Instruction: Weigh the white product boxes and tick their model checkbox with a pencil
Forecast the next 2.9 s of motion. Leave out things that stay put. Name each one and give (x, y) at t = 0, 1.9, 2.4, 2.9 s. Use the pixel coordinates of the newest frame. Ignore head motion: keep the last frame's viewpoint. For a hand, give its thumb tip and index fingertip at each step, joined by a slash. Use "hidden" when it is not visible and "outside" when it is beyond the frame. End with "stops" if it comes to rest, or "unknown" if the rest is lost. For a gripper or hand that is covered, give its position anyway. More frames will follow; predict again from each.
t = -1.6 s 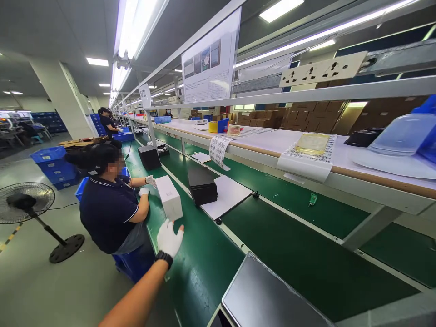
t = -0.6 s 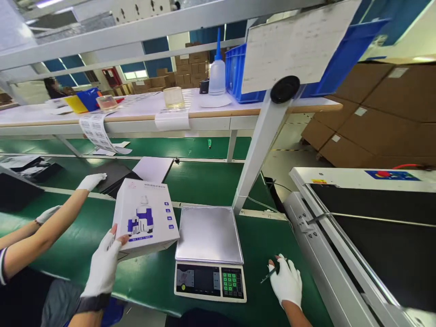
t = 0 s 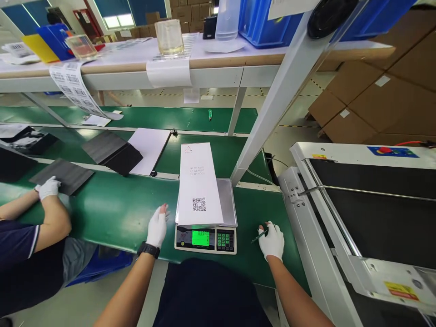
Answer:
green pencil: (260, 236) (228, 138) (230, 136) (246, 137)
right hand: (261, 225)/(263, 222) (206, 142)/(207, 151) (206, 140)/(209, 151) (214, 129)/(215, 141)

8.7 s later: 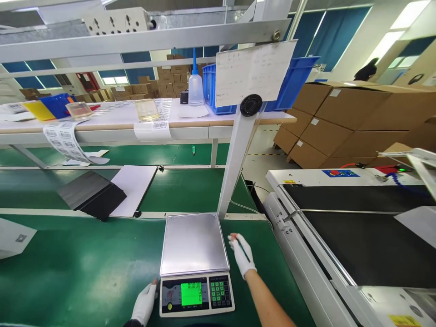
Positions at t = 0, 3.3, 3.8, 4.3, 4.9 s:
white product box: (14, 238) (104, 257) (155, 241) (196, 218) (196, 218)
green pencil: (242, 249) (269, 256) (264, 270) (260, 285) (250, 249)
left hand: (158, 276)/(163, 285) (112, 278)/(69, 287) (143, 284)/(119, 259) (141, 287)/(143, 283) (139, 267)/(140, 261)
right hand: (231, 233)/(231, 234) (254, 250)/(257, 248) unknown

